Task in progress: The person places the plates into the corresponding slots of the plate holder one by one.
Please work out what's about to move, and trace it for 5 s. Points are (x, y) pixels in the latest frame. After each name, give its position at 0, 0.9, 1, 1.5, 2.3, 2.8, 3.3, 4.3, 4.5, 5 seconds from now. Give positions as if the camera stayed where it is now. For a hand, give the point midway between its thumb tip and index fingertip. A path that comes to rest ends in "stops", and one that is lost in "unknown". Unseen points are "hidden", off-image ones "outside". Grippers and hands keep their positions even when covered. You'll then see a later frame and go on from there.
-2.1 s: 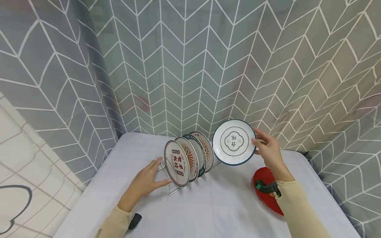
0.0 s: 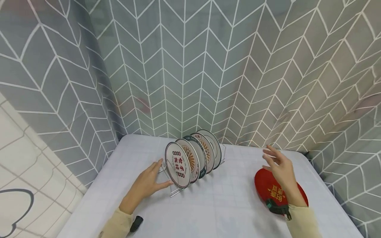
red plate with gold characters: (279, 191) (279, 191) (279, 191) (281, 193) (282, 191) (289, 189) (285, 176) (266, 163) (261, 161) (254, 152)
right hand: (266, 151) (315, 191) (313, 194) (304, 199) (304, 196) (308, 195) (305, 184) (289, 166) (284, 162) (276, 151)

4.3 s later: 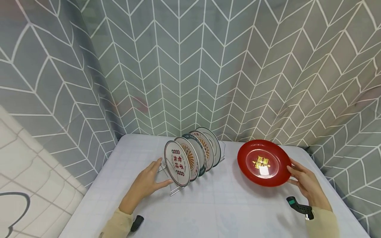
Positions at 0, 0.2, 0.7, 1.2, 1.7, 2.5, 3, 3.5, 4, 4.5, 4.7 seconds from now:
red plate with gold characters: (264, 163) (260, 161) (253, 152) (247, 145) (242, 140) (242, 138) (231, 137) (223, 136) (222, 135) (226, 132) (232, 124)
right hand: (289, 162) (284, 159) (276, 148) (270, 140) (264, 132) (258, 127) (242, 127) (230, 126) (230, 126) (240, 121) (248, 113)

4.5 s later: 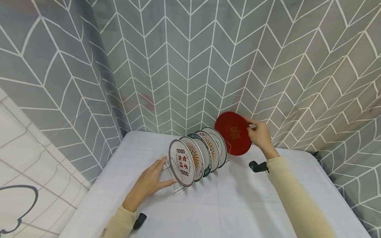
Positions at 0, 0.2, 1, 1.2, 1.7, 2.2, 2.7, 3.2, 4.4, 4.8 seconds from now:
red plate with gold characters: (233, 134) (239, 125) (219, 134) (218, 139) (219, 140) (220, 140) (220, 140) (220, 140) (222, 138) (224, 138)
wire plate rack with patterned plates: (196, 163) (196, 163) (196, 163) (196, 163) (196, 163) (196, 163) (196, 163) (196, 163) (201, 162) (205, 164)
left hand: (169, 170) (169, 170) (169, 170) (168, 170) (169, 170) (169, 170) (168, 169) (164, 167) (175, 180) (181, 186)
right hand: (248, 122) (257, 115) (225, 125) (222, 130) (224, 135) (234, 142) (226, 155) (171, 178) (183, 177) (192, 181)

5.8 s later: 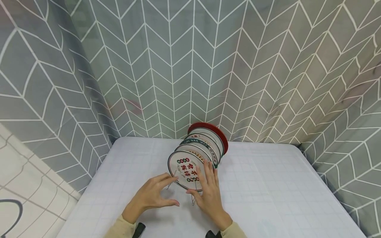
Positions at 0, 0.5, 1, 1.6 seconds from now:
white plate with blue rim: (207, 141) (202, 140) (196, 139) (194, 139)
red plate with gold characters: (209, 136) (204, 135) (196, 134) (194, 134)
left hand: (178, 193) (182, 199) (188, 208) (190, 210)
right hand: (190, 180) (195, 183) (203, 185) (206, 186)

